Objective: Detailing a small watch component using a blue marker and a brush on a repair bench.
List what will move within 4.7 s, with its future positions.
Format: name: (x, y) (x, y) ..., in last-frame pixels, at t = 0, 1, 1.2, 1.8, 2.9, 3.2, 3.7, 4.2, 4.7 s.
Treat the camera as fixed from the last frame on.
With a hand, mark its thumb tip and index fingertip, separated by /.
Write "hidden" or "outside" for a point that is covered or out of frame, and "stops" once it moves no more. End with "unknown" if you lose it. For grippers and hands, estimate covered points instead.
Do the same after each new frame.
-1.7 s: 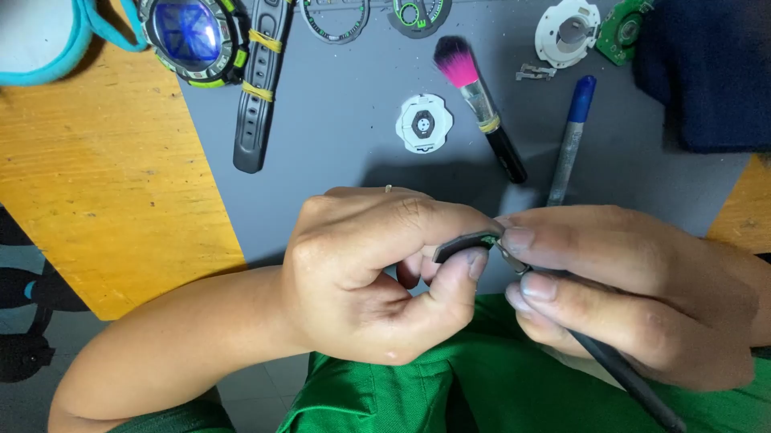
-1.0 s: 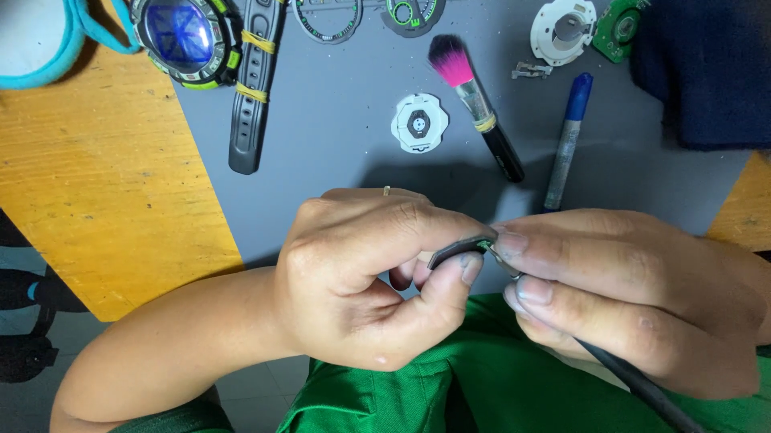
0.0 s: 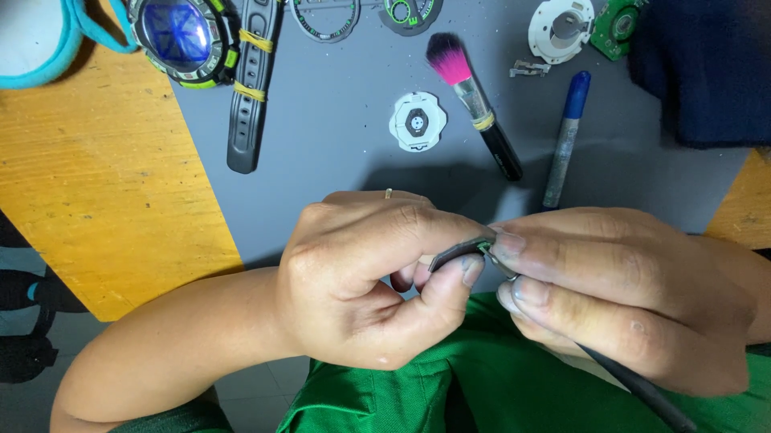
black-handled precision tool: (599, 357) (606, 348) stops
right hand: (520, 296)/(532, 282) (548, 325)/(531, 284) (544, 327)/(533, 284) (556, 332)/(534, 279) (544, 321)/(534, 283) (544, 325)/(533, 283) (532, 306)/(539, 283) (543, 325)/(532, 284) (545, 322)/(532, 287)

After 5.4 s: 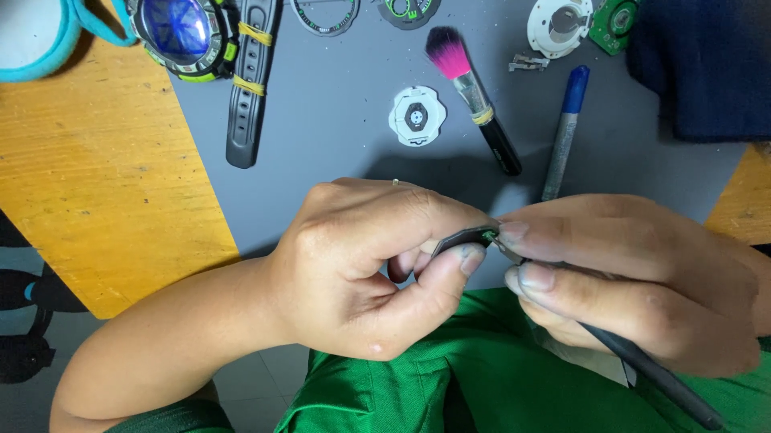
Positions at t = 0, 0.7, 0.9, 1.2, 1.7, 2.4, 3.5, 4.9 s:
black octagonal watch component: (465, 237) (466, 236) (466, 234) (468, 238) (468, 237) (472, 233) (481, 235) (481, 237)
left hand: (470, 247)/(483, 246) (473, 245)/(483, 239) (474, 241)/(483, 246) (474, 248)/(485, 243) (473, 247)/(486, 245) (479, 243)/(489, 238) (490, 245)/(501, 231) (490, 252)/(499, 233)
right hand: (542, 315)/(533, 279) (542, 311)/(534, 276) (540, 310)/(531, 276) (552, 319)/(534, 282) (544, 318)/(528, 279) (532, 292)/(537, 274) (523, 277)/(540, 271) (512, 276)/(539, 269)

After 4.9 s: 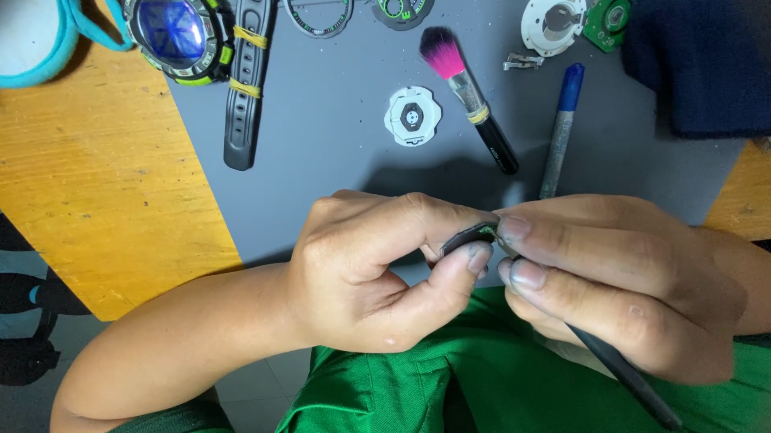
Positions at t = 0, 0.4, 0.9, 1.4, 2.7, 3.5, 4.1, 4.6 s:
black octagonal watch component: (469, 235) (468, 234) (469, 238) (469, 238) (471, 239) (461, 243) (452, 240) (449, 239)
black-handled precision tool: (588, 338) (587, 337) (589, 339) (591, 342) (612, 337) (614, 341) (610, 337) (608, 336)
left hand: (478, 250)/(487, 231) (473, 248)/(481, 238) (478, 251)/(483, 235) (478, 251)/(488, 233) (480, 249)/(492, 232) (471, 252)/(475, 244) (467, 249)/(464, 253) (463, 248)/(462, 256)
right hand: (503, 274)/(529, 266) (504, 266)/(534, 264) (526, 289)/(530, 270) (519, 285)/(531, 273) (531, 308)/(533, 273) (529, 322)/(531, 291) (523, 318)/(518, 285) (529, 324)/(513, 281)

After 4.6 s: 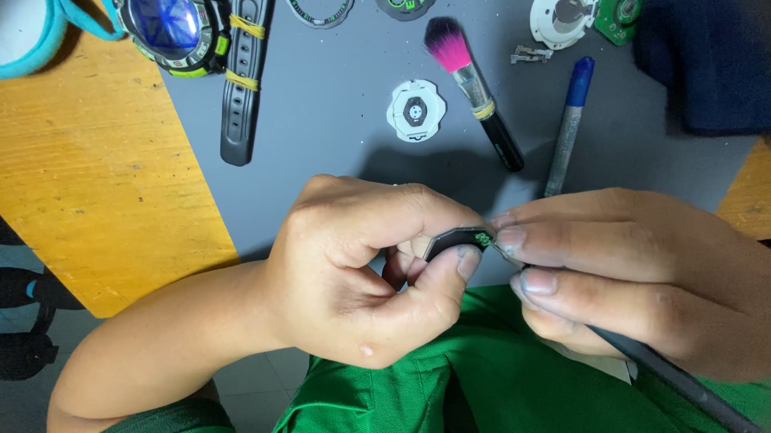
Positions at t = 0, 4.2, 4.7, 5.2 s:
left hand: (474, 250)/(472, 257) (470, 252)/(482, 259) (464, 254)/(489, 246) (460, 244)/(485, 239)

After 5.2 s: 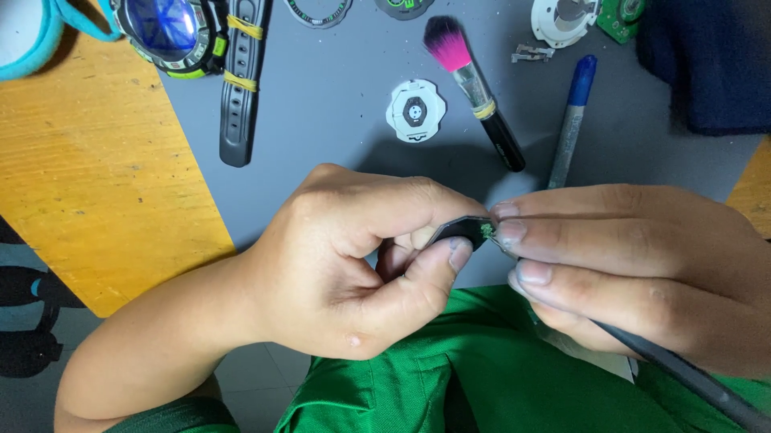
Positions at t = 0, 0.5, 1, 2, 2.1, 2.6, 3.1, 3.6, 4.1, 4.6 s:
black octagonal watch component: (461, 232) (464, 230) (466, 240) (469, 236) (470, 237) (474, 240) stops
black-handled precision tool: (628, 338) (628, 334) (638, 326) (633, 329) (632, 330) (635, 338) (632, 341) (630, 345) (625, 348) (619, 347)
left hand: (463, 242)/(488, 237) (468, 243)/(490, 235) (466, 251)/(493, 246) (470, 242)/(490, 240) (473, 247)/(492, 232) (475, 251)/(503, 228) (475, 253)/(500, 235) (474, 251)/(501, 237) (476, 255)/(500, 233) (475, 253)/(495, 238)
right hand: (530, 304)/(523, 275) (532, 302)/(525, 274) (544, 315)/(539, 275) (534, 308)/(535, 267) (535, 304)/(537, 266) (537, 302)/(551, 272) (543, 320)/(543, 277) (536, 314)/(544, 277) (545, 319)/(544, 274) (538, 317)/(544, 274)

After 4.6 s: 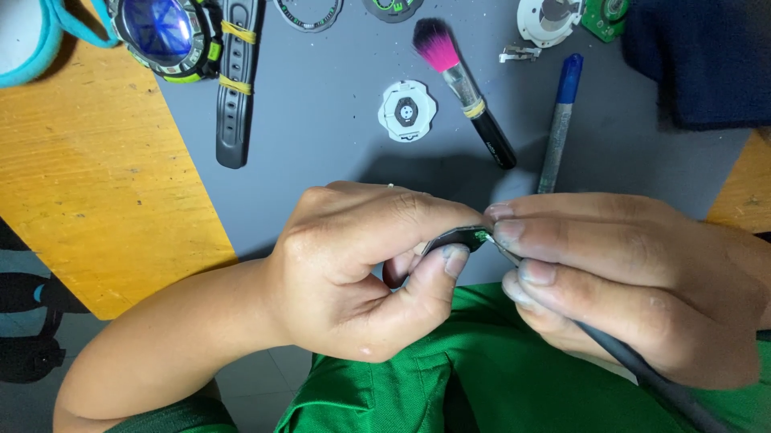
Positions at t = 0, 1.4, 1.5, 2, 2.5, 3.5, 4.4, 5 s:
black octagonal watch component: (455, 239) (412, 144) (414, 144) (371, 91) (391, 108) (338, 234) (372, 161) (416, 151)
black-handled precision tool: (608, 342) (627, 141) (640, 140) stops
pink-bristled brush: (466, 94) (466, 94) (466, 94) (511, 151) (572, 83) (531, 232) (482, 172) (482, 172)
blue and silver marker: (557, 136) (557, 136) (557, 136) (557, 136) (557, 136) (547, 168) (716, 112) outside
blue marker cap: hidden (555, 244) (555, 244) (555, 244) (555, 244) (561, 251) outside (514, 88)
left hand: (457, 248)/(478, 233) (405, 165)/(436, 136) (407, 168)/(437, 139) (370, 121)/(402, 100) (389, 134)/(407, 143) (286, 220)/(350, 227) (360, 192)/(370, 139) (401, 206)/(400, 83)
right hand: (526, 312)/(527, 268) (711, 109)/(657, 65) (605, 151)/(649, 89) (612, 185)/(554, 142) (701, 139)/(628, 113) (550, 278)/(610, 188) outside/(676, 204) unknown

